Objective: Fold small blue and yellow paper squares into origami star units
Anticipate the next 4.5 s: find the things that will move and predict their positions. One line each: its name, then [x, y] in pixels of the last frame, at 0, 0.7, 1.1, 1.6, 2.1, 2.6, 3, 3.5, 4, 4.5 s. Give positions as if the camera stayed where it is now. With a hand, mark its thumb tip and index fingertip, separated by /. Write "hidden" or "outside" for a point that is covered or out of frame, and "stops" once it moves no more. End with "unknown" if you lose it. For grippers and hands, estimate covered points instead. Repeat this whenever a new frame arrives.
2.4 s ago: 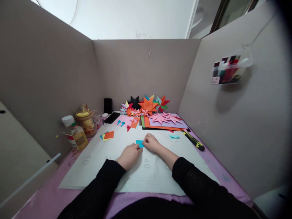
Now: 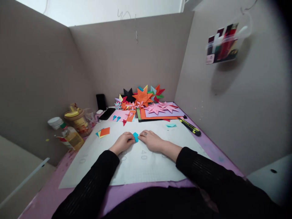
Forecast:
left hand: [135, 141]/[135, 142] [134, 137]/[133, 140] [134, 137]/[133, 140] [134, 138]/[133, 139] [131, 140]/[130, 140] [131, 140]/[129, 138] [135, 138]/[132, 131] [134, 136]/[130, 131] [134, 137]/[131, 133] [133, 136]/[133, 135]
right hand: [145, 141]/[137, 139] [143, 142]/[137, 142] [143, 142]/[136, 142] [143, 143]/[138, 144] [143, 144]/[135, 143] [140, 141]/[134, 139] [139, 138]/[138, 133] [141, 133]/[142, 128] [139, 133]/[140, 134] [139, 134]/[139, 134]

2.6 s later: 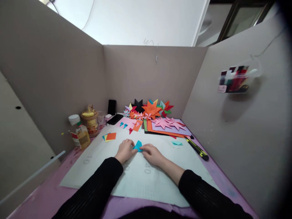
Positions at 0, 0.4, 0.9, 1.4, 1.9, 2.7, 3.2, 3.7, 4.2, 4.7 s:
left hand: [136, 149]/[134, 146] [141, 147]/[139, 140] [140, 145]/[137, 140] [141, 146]/[138, 141] [140, 145]/[140, 144] [141, 143]/[141, 139] [142, 147]/[142, 143] [141, 147]/[140, 142] [142, 145]/[142, 148] [139, 143]/[139, 143]
right hand: [145, 152]/[140, 149] [145, 148]/[144, 143] [148, 143]/[149, 139] [146, 143]/[147, 144] [146, 144]/[146, 144] [146, 145]/[144, 144] [146, 144]/[145, 147] [146, 144]/[145, 146] [145, 146]/[144, 148] [148, 145]/[147, 148]

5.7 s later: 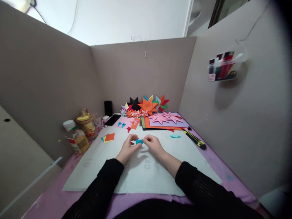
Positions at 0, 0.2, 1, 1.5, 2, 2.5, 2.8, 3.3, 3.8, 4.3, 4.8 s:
left hand: [139, 143]/[137, 138] [140, 145]/[139, 139] [139, 144]/[135, 140] [138, 142]/[137, 138] [137, 141]/[138, 138] [137, 141]/[138, 138] [141, 145]/[140, 138] [140, 143]/[140, 142] [139, 143]/[139, 142] [139, 142]/[138, 144] [140, 144]/[139, 145]

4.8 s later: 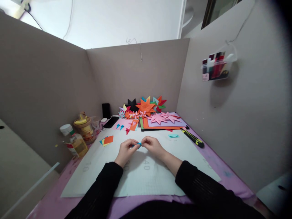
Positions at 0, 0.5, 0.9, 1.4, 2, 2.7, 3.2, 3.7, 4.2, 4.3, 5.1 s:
left hand: [139, 145]/[138, 147] [138, 144]/[137, 146] [138, 143]/[137, 145] [138, 143]/[137, 145] [138, 142]/[138, 144] [138, 143]/[135, 147] [138, 143]/[131, 143] [140, 145]/[140, 143] [140, 144]/[140, 146] stops
right hand: [142, 144]/[142, 144] [142, 141]/[142, 141] [142, 139]/[142, 142] [143, 138]/[143, 141] [144, 139]/[144, 141] [143, 140]/[144, 142] [142, 141]/[142, 141] [143, 141]/[142, 143] [143, 139]/[143, 142] [147, 135]/[147, 138] [144, 139]/[145, 142]

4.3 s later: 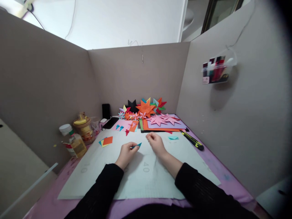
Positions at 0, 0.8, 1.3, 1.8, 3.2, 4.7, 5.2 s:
left hand: [139, 145]/[139, 147] [139, 146]/[139, 149] [140, 147]/[140, 148] [138, 145]/[138, 148] [139, 145]/[138, 141] [139, 146]/[139, 144] [138, 144]/[138, 144]
right hand: [148, 136]/[147, 139] [144, 141]/[145, 143] [141, 144]/[142, 147] [143, 141]/[143, 141] [141, 143]/[140, 143] [143, 141]/[142, 142] [145, 139]/[145, 141]

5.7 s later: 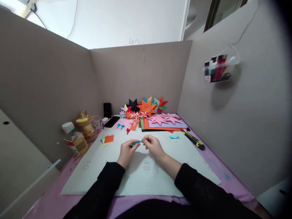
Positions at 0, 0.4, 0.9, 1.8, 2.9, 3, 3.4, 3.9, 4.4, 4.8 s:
left hand: [139, 143]/[139, 142] [140, 143]/[140, 141] [139, 143]/[139, 143] [139, 145]/[139, 145] [139, 145]/[140, 144] [139, 145]/[140, 145] [135, 142]/[135, 147] [139, 144]/[139, 147] [135, 142]/[136, 143] [133, 140]/[134, 144]

